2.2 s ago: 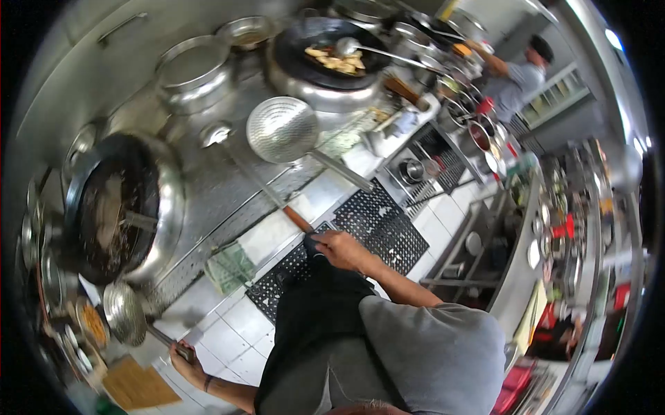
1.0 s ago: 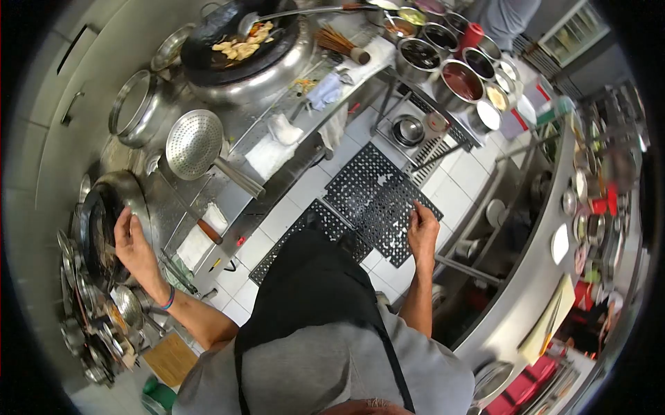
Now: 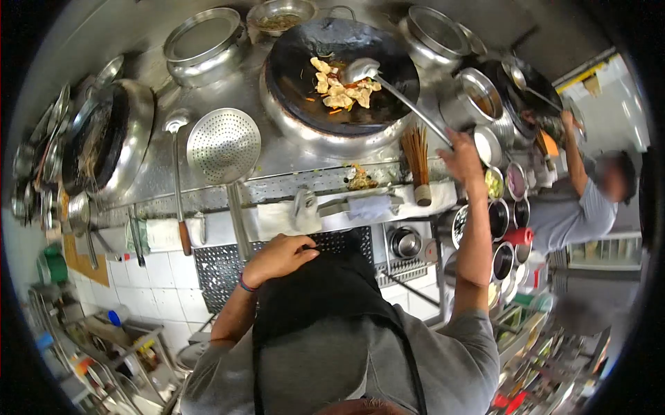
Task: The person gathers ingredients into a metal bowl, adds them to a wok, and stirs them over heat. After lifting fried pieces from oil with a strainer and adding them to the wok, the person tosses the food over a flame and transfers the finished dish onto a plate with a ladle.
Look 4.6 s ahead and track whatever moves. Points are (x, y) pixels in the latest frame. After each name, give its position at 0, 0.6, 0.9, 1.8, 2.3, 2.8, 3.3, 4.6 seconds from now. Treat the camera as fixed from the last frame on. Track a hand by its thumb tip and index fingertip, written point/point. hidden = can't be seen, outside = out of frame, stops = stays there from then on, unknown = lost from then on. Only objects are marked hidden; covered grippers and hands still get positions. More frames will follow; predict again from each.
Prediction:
long steel ladle with dark wooden handle: (407, 104) (394, 78) (375, 102) (419, 107) (371, 94) (439, 139) (422, 132) (410, 120)
black wok with loop handles: (342, 77) (342, 77) (342, 77) (342, 77) (342, 80) (343, 80) (349, 93) (347, 91)
stir-fried meat and vegetables: (343, 88) (343, 88) (352, 85) (343, 75) (338, 82) (344, 85) (343, 98) (344, 69)
left hand: (315, 254)/(313, 247) (390, 248)/(381, 250) (398, 229)/(396, 236) (402, 242)/(398, 244) (387, 120)/(374, 123) (387, 119)/(375, 123) (396, 130)/(382, 137) (390, 135)/(378, 145)
right hand: (443, 151)/(449, 130) (413, 113)/(411, 101) (427, 136)/(421, 117) (440, 151)/(440, 143) (404, 126)/(400, 111) (479, 185)/(477, 164) (458, 168)/(453, 148) (446, 150)/(438, 129)

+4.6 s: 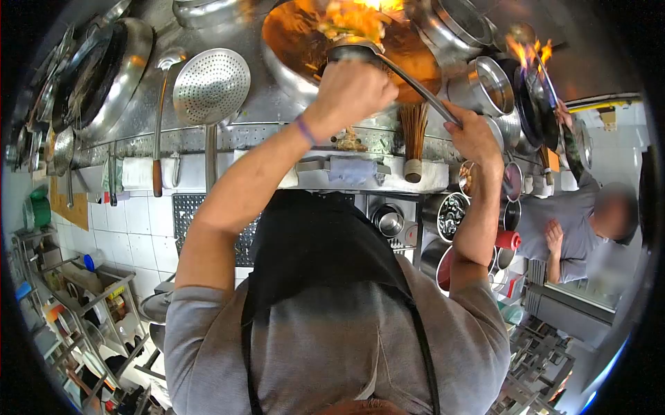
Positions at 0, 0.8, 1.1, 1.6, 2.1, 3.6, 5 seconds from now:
long steel ladle with dark wooden handle: (414, 85) (426, 105) (404, 74) (411, 89) (407, 80) (408, 85) (452, 90)
black wok with loop handles: (351, 47) (349, 53) (352, 40) (351, 37) (349, 40) (358, 31) (357, 38)
stir-fried meat and vegetables: (351, 21) (350, 41) (326, 36) (341, 37) (337, 38) (361, 37) (356, 53)
left hand: (387, 90)/(371, 99) (381, 111)/(365, 115) (387, 82)/(374, 87) (373, 77)/(362, 84) (381, 79)/(366, 86) (379, 79)/(366, 87) (386, 90)/(372, 97)
right hand: (448, 123)/(442, 100) (472, 158)/(468, 127) (448, 118)/(443, 94) (451, 138)/(446, 112) (447, 125)/(443, 101) (409, 146)/(419, 129) (458, 156)/(464, 143)

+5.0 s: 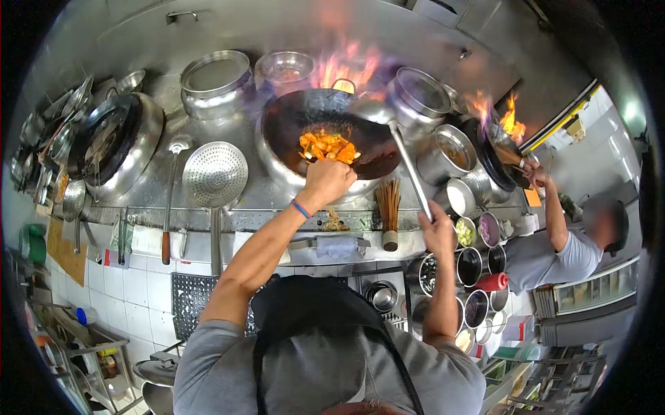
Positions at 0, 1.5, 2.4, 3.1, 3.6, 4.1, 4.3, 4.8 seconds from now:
long steel ladle with dark wooden handle: (408, 164) (443, 333) (440, 361) (453, 254) (356, 133) (385, 160) (408, 181) (376, 155)
black wok with loop handles: (331, 133) (328, 161) (329, 159) (331, 131) (335, 126) (331, 136) (330, 149) (331, 141)
stir-fried meat and vegetables: (328, 147) (318, 157) (320, 157) (333, 133) (333, 130) (338, 145) (322, 148) (326, 116)
left hand: (353, 175)/(343, 182) (331, 218)/(316, 222) (330, 210)/(313, 215) (344, 168)/(337, 175) (346, 169)/(337, 173) (351, 180)/(342, 184) (357, 186)/(349, 191) (352, 194)/(343, 199)
right hand: (422, 218)/(426, 206) (412, 350)/(425, 343) (428, 378)/(425, 375) (454, 294)/(450, 282) (358, 148)/(358, 148) (419, 195)/(409, 172) (452, 219)/(444, 196) (402, 184)/(399, 167)

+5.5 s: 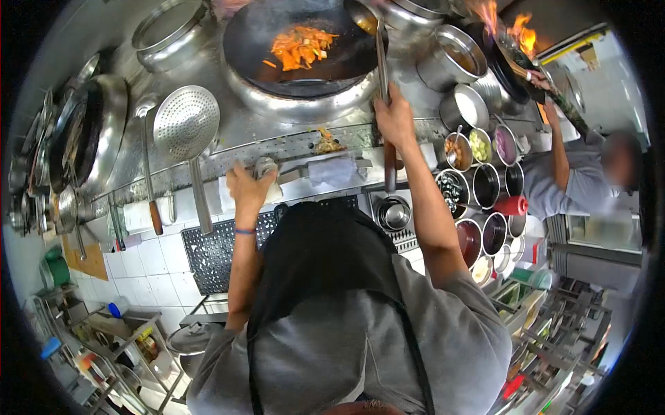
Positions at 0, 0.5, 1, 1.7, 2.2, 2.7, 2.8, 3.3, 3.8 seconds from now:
long steel ladle with dark wooden handle: (381, 75) (356, 52) (354, 56) (377, 86) (349, 81) (358, 50) (369, 54) (363, 70) (355, 140)
black wok with loop handles: (304, 39) (304, 39) (304, 39) (301, 39) (303, 45) (303, 35) (305, 41) (310, 53) (314, 62)
crumpled white cloth: (267, 176) (256, 182) (263, 137) (299, 84) (282, 88) (272, 77) (274, 85) (266, 115) (305, 145)
stir-fried meat and vegetables: (301, 47) (301, 47) (305, 58) (300, 49) (289, 49) (305, 35) (304, 34) (318, 55) (307, 77)
left hand: (273, 169)/(239, 156) (261, 183)/(259, 174) (250, 118)/(278, 112) (304, 63)/(305, 67) (295, 72)/(302, 77) (281, 66)/(289, 72) (285, 70)/(291, 77) (281, 105)/(282, 113) (308, 133)/(306, 136)
right hand: (379, 99)/(385, 85) (354, 68)/(353, 65) (392, 95)/(384, 71) (408, 123)/(403, 101) (379, 110)/(372, 87) (356, 71)/(357, 73) (368, 59)/(371, 66) (367, 64)/(359, 72) (375, 191)/(365, 194)

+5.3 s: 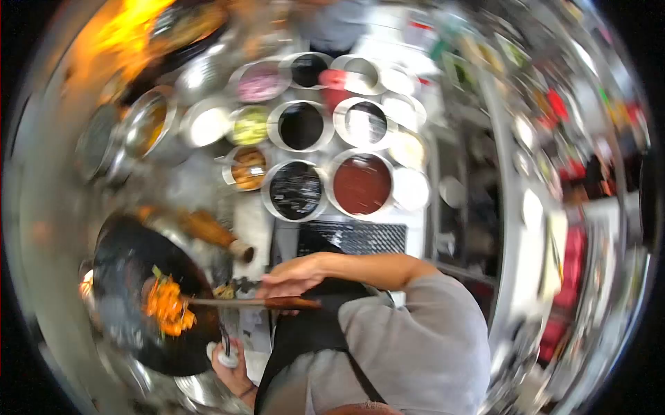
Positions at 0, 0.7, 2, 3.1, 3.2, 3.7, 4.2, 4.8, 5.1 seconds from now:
long steel ladle with dark wooden handle: (223, 302) (215, 328) (549, 272) (531, 292) (530, 292) (529, 289) (539, 286) (541, 297) (492, 299)
black wok with loop handles: (156, 301) (172, 303) (491, 267) (473, 275) (472, 276) (473, 280) (480, 282) (476, 282) (468, 290)
crumpled white cloth: (223, 355) (209, 368) (449, 322) (440, 337) (437, 337) (428, 336) (432, 333) (429, 323) (421, 325)
stir-fried meat and vegetables: (168, 305) (187, 327) (556, 227) (538, 256) stops
left hand: (215, 344)/(218, 342) (213, 362)/(210, 359) (453, 321)/(452, 321) (443, 338)/(441, 336) (441, 338)/(439, 334) (432, 340)/(431, 337) (436, 334)/(437, 333) (432, 326)/(432, 325) (425, 328)/(425, 328)
right hand: (261, 280)/(262, 303) (220, 349)/(226, 351) (551, 286)/(549, 290) (528, 308)/(529, 299) (527, 306)/(528, 297) (523, 303)/(523, 296) (531, 306)/(539, 295) (527, 314)/(538, 305) (491, 328)/(499, 311)

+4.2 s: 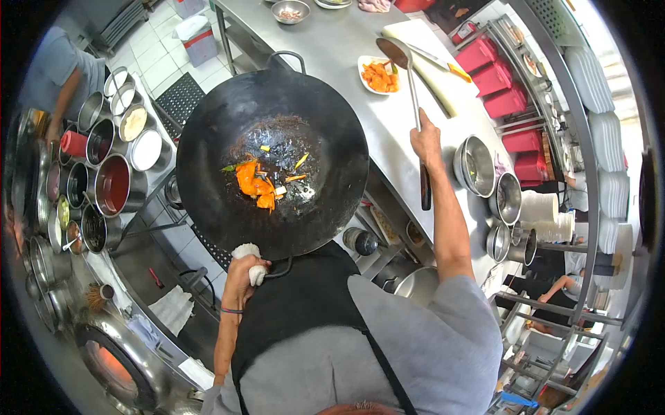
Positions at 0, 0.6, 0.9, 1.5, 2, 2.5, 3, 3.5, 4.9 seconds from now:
long steel ladle with dark wooden handle: (415, 102) (421, 112) (321, 170) (302, 239) (288, 253) (328, 197) (410, 114) (407, 108) (317, 197)
black wok with loop handles: (272, 164) (264, 168) (253, 186) (232, 209) (245, 200) (273, 166) (288, 149) (279, 150) (237, 185)
crumpled white cloth: (250, 262) (246, 252) (233, 261) (213, 268) (232, 263) (243, 247) (255, 235) (252, 238) (231, 260)
left hand: (259, 261)/(262, 259) (255, 253)/(253, 252) (243, 261)/(243, 261) (221, 262)/(221, 266) (238, 257)/(238, 259) (249, 242)/(253, 244) (263, 230)/(265, 232) (260, 232)/(263, 235) (239, 257)/(237, 258)
right hand: (417, 131)/(420, 111) (415, 145)/(423, 123) (343, 203)/(339, 175) (330, 268)/(317, 245) (309, 280)/(300, 267) (347, 233)/(338, 209) (404, 138)/(406, 123) (406, 135)/(413, 116) (336, 230)/(334, 205)

